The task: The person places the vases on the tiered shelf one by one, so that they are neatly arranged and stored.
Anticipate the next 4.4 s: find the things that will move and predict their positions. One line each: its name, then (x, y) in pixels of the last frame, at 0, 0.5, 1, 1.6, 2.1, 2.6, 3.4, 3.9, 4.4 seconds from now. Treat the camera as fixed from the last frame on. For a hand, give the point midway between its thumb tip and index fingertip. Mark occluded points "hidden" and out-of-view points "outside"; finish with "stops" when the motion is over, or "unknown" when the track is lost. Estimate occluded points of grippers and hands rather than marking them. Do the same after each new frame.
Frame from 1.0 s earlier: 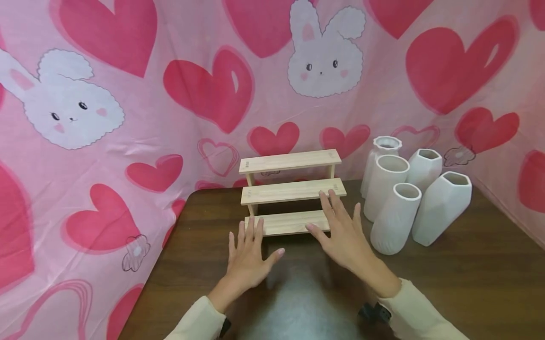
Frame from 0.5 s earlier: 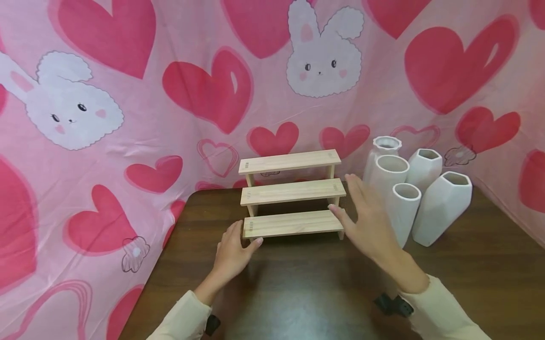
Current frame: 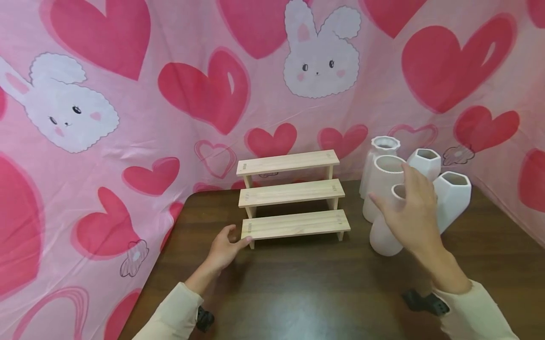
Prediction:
white tapered round vase: (384, 231) (384, 231) (392, 219) (390, 221) (368, 226) (345, 227) (299, 211) (280, 205) (273, 204)
right hand: (387, 180) (399, 190) (400, 192) (394, 194) (371, 199) (345, 199) (293, 183) (268, 181) (259, 178)

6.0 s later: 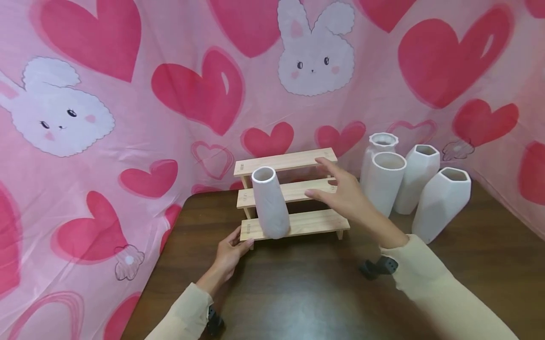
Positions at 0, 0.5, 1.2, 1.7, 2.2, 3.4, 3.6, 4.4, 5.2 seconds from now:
white faceted pentagon-mouth vase: (441, 204) (441, 204) (441, 204) (436, 204) (437, 204) (399, 198) (385, 196) (343, 188) (314, 190)
right hand: (310, 175) (345, 166) (445, 160) (447, 175) (448, 175) (405, 172) (394, 169) (344, 161) (310, 163)

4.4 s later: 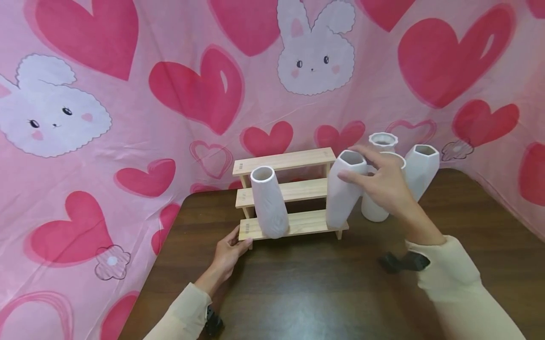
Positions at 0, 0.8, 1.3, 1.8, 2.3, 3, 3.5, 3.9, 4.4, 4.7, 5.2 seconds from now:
white faceted pentagon-mouth vase: (344, 190) (315, 191) (312, 193) stops
white wide cylindrical vase: (377, 199) (377, 199) (377, 199) (377, 199) (377, 199) (377, 199) (377, 199) (377, 199) (379, 182) stops
right hand: (344, 162) (311, 164) (305, 168) (305, 167) (303, 166) (329, 161) (372, 154) (398, 156) (392, 165) (391, 163) (388, 166)

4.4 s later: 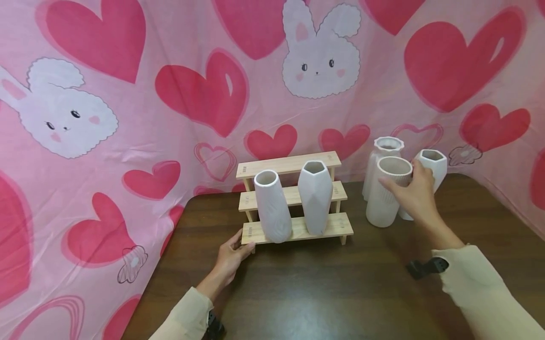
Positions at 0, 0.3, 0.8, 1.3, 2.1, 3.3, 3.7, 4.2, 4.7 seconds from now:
white wide cylindrical vase: (387, 193) (386, 193) (386, 193) (384, 191) (374, 167) (337, 130) (316, 124) (292, 143) (282, 153)
right hand: (398, 170) (397, 168) (394, 171) (392, 170) (385, 138) (345, 97) (322, 92) (293, 115) (279, 127)

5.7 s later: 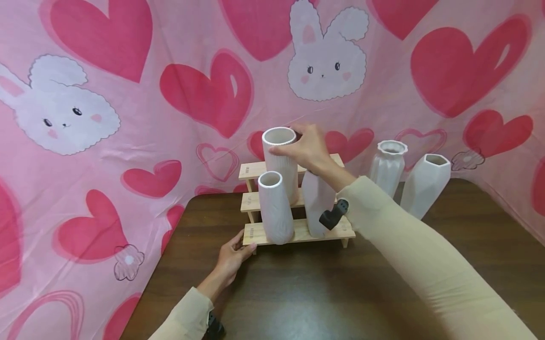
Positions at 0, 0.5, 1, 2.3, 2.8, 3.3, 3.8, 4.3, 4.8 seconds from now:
right hand: (275, 142) (272, 143) (275, 143) (395, 139) (443, 155) (434, 163) (438, 159) (437, 158) (430, 150)

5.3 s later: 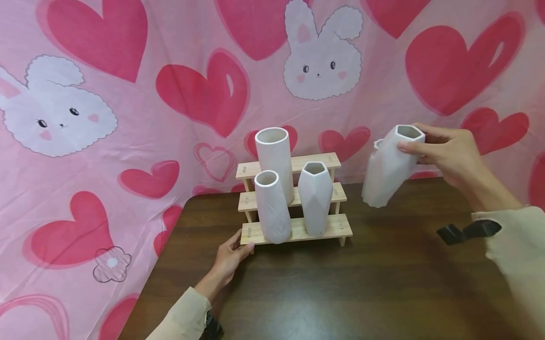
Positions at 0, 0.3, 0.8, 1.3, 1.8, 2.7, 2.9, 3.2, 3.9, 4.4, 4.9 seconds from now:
white faceted hexagon-mouth vase: (393, 165) (370, 153) (338, 150) (322, 151) (318, 150) stops
right hand: (410, 133) (383, 120) (345, 119) (324, 125) (314, 127) (335, 124) (343, 125) (355, 128) (390, 121) (388, 140) (384, 145)

